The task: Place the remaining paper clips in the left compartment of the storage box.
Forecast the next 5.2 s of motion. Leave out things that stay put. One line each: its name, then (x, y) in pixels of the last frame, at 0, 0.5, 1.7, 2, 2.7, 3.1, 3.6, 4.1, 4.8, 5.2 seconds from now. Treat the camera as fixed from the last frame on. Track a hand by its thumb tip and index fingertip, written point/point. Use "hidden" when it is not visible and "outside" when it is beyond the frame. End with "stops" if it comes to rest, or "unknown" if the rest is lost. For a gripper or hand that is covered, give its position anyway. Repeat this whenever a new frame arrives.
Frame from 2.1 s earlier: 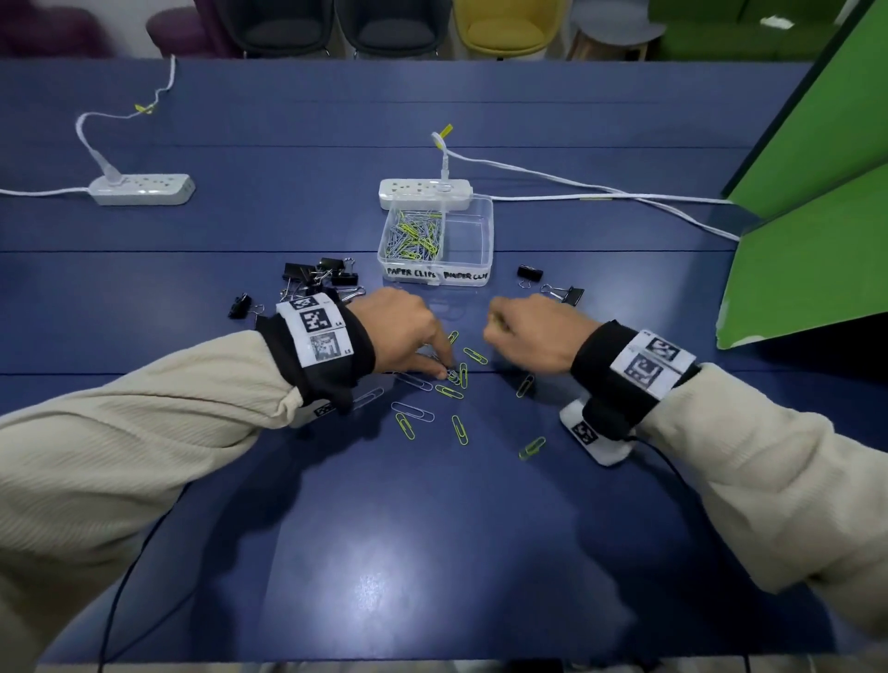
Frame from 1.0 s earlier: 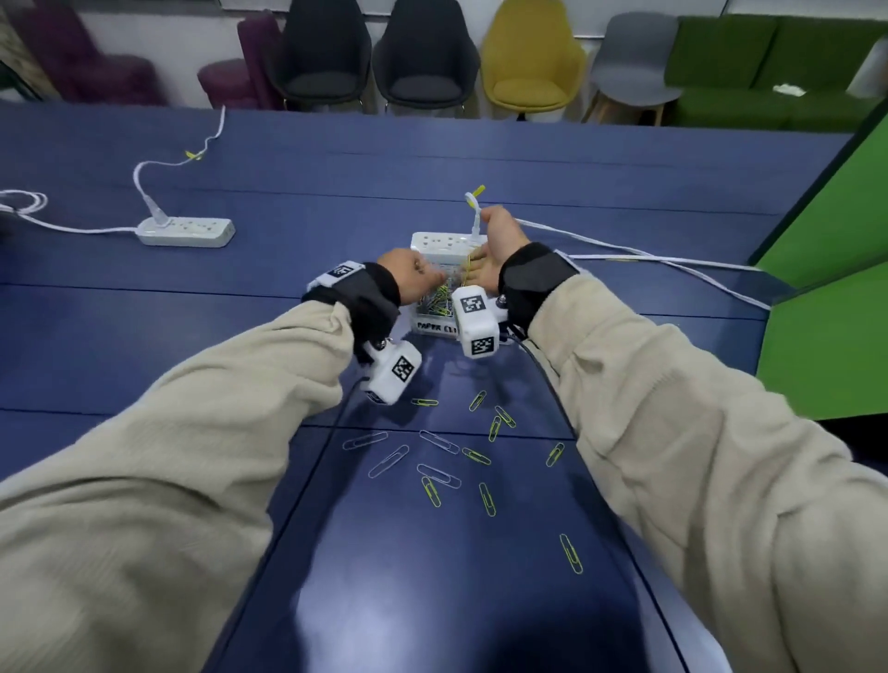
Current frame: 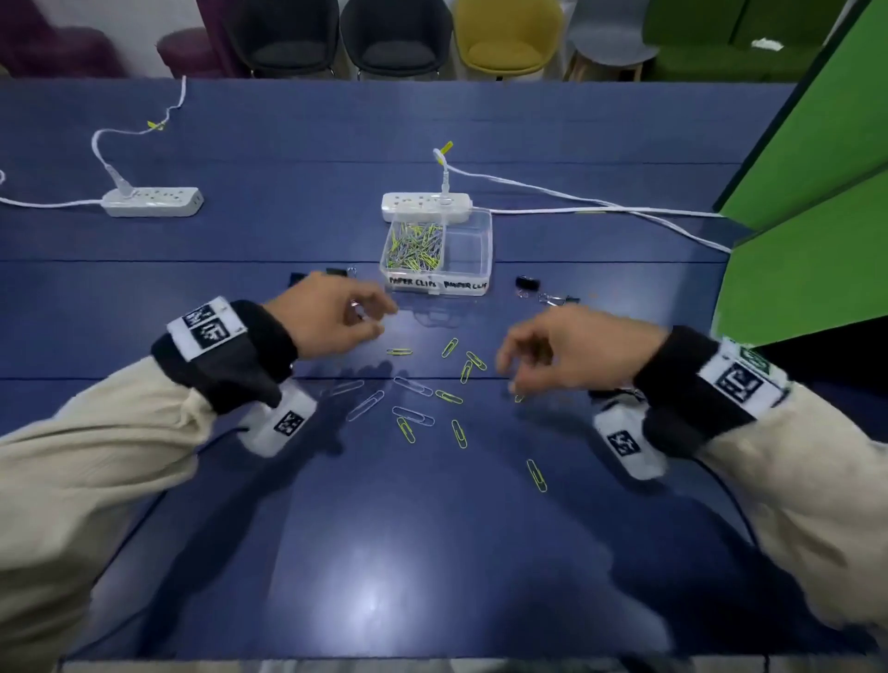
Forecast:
yellow paper clip: (537, 475) (506, 470) hidden hidden hidden hidden hidden hidden hidden hidden
yellow paper clip: (400, 352) (400, 352) (404, 380) (402, 387) hidden hidden hidden hidden hidden hidden
bunch of yellow and white paper clips: hidden hidden hidden hidden hidden (501, 379) (511, 377) (521, 375) (542, 367) (529, 369)
left hand: (382, 327)/(392, 314) (387, 401)/(386, 375) (393, 380)/(406, 368) (391, 384)/(394, 380) (431, 429)/(385, 409) (409, 421)/(386, 413) (505, 365)/(493, 354) (522, 355)/(551, 338) (454, 433)/(471, 405) (459, 397)/(467, 394)
right hand: (512, 387)/(508, 376) (501, 461)/(515, 425) (527, 369)/(511, 376) (520, 395)/(506, 379) (509, 332)/(518, 349) (497, 333)/(496, 359) (503, 342)/(482, 343) (530, 348)/(507, 332) (547, 332)/(535, 350) (548, 333)/(519, 340)

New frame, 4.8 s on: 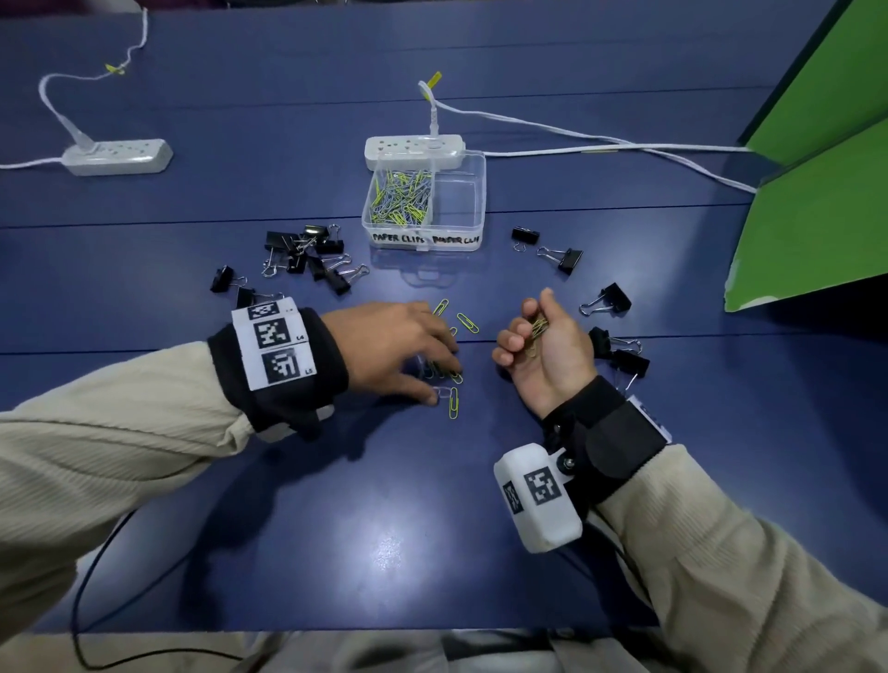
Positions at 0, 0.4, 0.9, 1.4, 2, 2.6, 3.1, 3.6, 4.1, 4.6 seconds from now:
yellow paper clip: (440, 307) (440, 307) (440, 307) (440, 307) (440, 307) (440, 307) (440, 307) (440, 308) (439, 309) (452, 321)
bunch of yellow and white paper clips: (537, 327) (524, 330) (516, 328) (552, 323) (541, 321) (519, 325) (539, 339) (496, 342) (515, 340) (515, 338)
left hand: (442, 401)/(462, 370) (448, 362)/(457, 358) (502, 322)/(501, 313) (469, 297)/(466, 292) (476, 329)/(469, 323) (536, 303)/(539, 298) (451, 415)/(466, 401) (495, 328)/(487, 318) (451, 336)/(434, 297) (447, 324)/(437, 318)
right hand: (544, 289)/(530, 310) (545, 290)/(512, 299) (538, 296)/(491, 287) (568, 290)/(551, 297) (576, 282)/(539, 288) (556, 289)/(507, 280) (536, 294)/(539, 319) (516, 305)/(471, 293) (534, 298)/(508, 302) (537, 294)/(502, 298)

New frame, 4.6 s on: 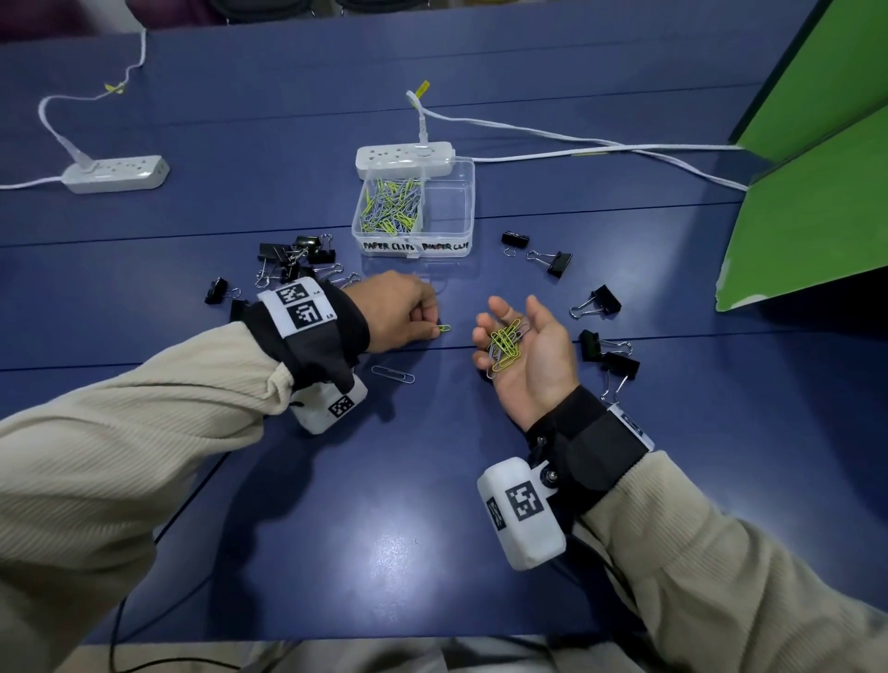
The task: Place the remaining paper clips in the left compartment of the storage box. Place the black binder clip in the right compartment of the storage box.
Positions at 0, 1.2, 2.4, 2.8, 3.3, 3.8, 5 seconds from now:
white paper clip: (393, 373) (397, 385) (375, 355) (509, 338) hidden hidden hidden
bunch of yellow and white paper clips: (504, 343) (483, 352) (488, 354) (488, 361) (506, 328) (402, 181) hidden
black binder clip: (239, 309) (239, 309) (239, 309) (239, 309) (239, 309) (239, 309) (269, 323)
left hand: (437, 330)/(428, 324) (397, 386)/(392, 376) (359, 357)/(350, 355) (499, 347)/(494, 336) (323, 307)/(306, 296) (280, 347)/(257, 298) (281, 328)/(281, 313)
right hand: (525, 299)/(489, 304) (502, 304)/(464, 314) (494, 307)/(472, 317) (512, 306)/(463, 300) (504, 268)/(512, 307) (394, 109)/(383, 152) (309, 258)/(293, 254)

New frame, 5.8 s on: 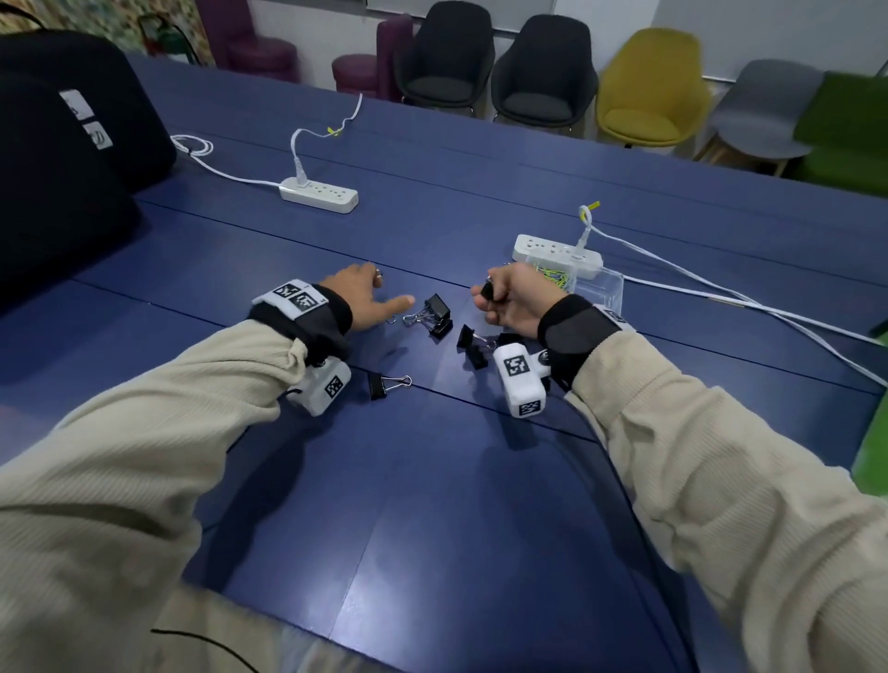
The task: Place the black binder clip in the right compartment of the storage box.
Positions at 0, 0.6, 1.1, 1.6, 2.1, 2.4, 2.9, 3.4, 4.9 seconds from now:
black binder clip: (379, 386) (379, 386) (379, 386) (385, 372) (402, 365) (418, 356) (428, 351) hidden hidden
black binder clip: (476, 355) (476, 355) (476, 355) (469, 376) (477, 386) (477, 386) (495, 359) (609, 319) hidden
left hand: (410, 300)/(376, 288) (391, 331)/(372, 315) (388, 308)/(377, 315) (406, 393)/(384, 363) (403, 374)/(388, 363) (437, 330)/(414, 333) (441, 322)/(424, 333) (588, 268)/(577, 280) (428, 317)/(455, 304)
right hand: (497, 297)/(497, 283) (513, 311)/(528, 346) (475, 368)/(489, 345) (472, 386)/(486, 360) (500, 377)/(512, 371) (485, 381)/(490, 355) (486, 377)/(493, 360) (606, 261)/(620, 290) (522, 352)/(497, 338)

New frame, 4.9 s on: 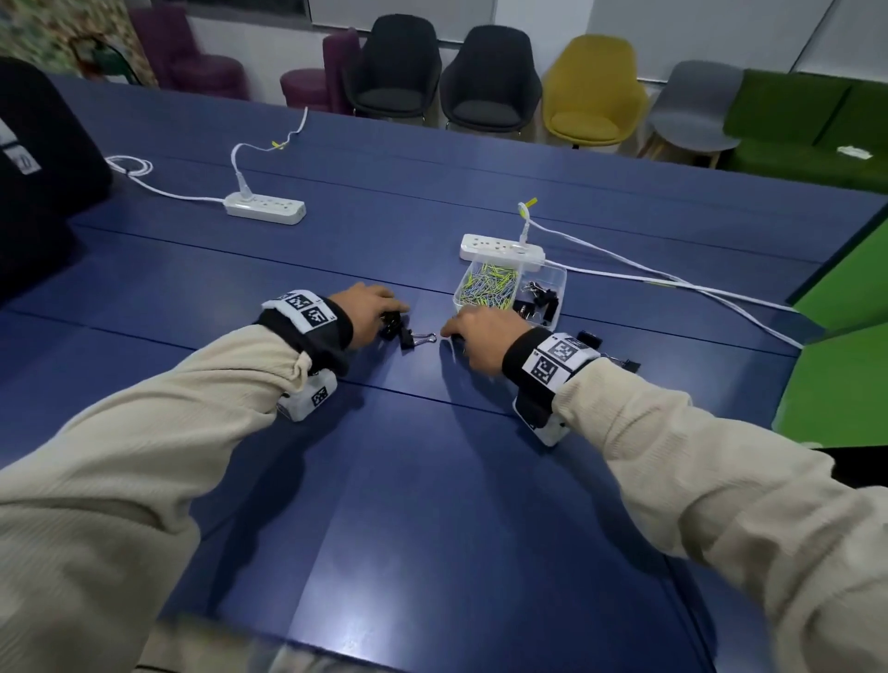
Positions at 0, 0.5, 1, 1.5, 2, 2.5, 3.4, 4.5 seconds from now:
black binder clip: (408, 339) (408, 339) (408, 339) (419, 341) (531, 281) hidden hidden hidden
black binder clip: (391, 325) (395, 334) (395, 334) (396, 335) (374, 348) (381, 352) (550, 288) hidden
black binder clip: hidden hidden hidden hidden hidden hidden (672, 411) (709, 405)
left hand: (377, 319)/(404, 304) (385, 303)/(383, 296) (392, 301)/(383, 297) (398, 350)/(402, 330) (404, 337)/(352, 318) (405, 336)/(370, 327) (553, 294)/(554, 277) (629, 350)/(620, 346)
right hand: (468, 344)/(445, 333) (452, 365)/(457, 337) (457, 312)/(446, 313) (414, 359)/(423, 340) (526, 255)/(532, 276) (539, 232)/(545, 259) (670, 349)/(671, 346) (701, 383)/(705, 378)

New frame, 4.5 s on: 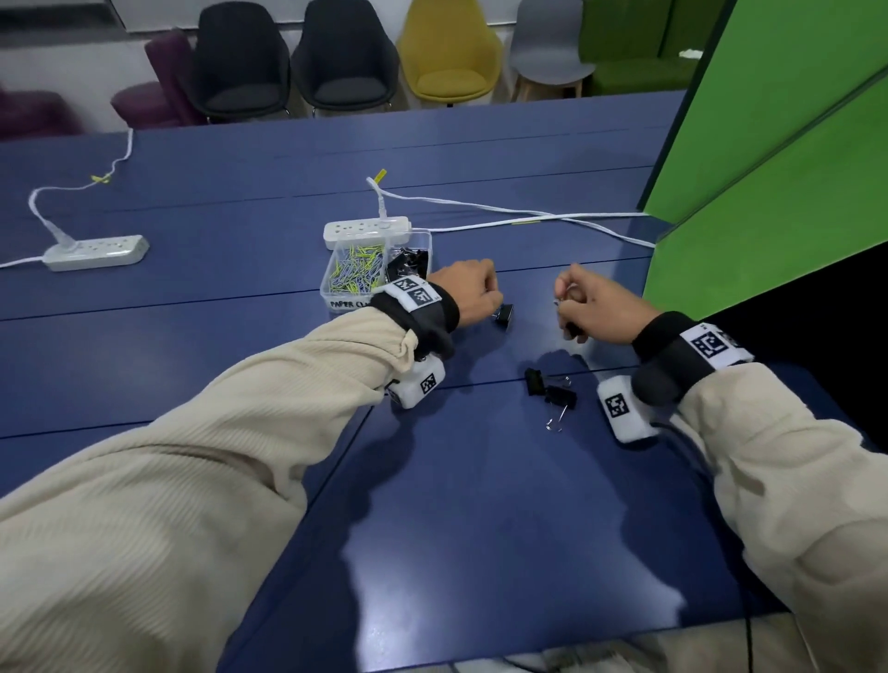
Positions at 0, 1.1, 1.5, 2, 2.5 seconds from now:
black binder clip: (534, 382) (534, 382) (534, 382) (534, 381) (443, 321)
black binder clip: (561, 397) (561, 397) (579, 379) (602, 336) (443, 235)
left hand: (494, 295)/(489, 293) (494, 323)/(489, 314) (500, 318)/(507, 325) (558, 392)/(504, 357) (468, 339)/(429, 321)
right hand: (561, 307)/(560, 301) (551, 364)/(544, 346) (561, 421)/(564, 386) (583, 335)/(591, 335) (434, 227)/(446, 234)

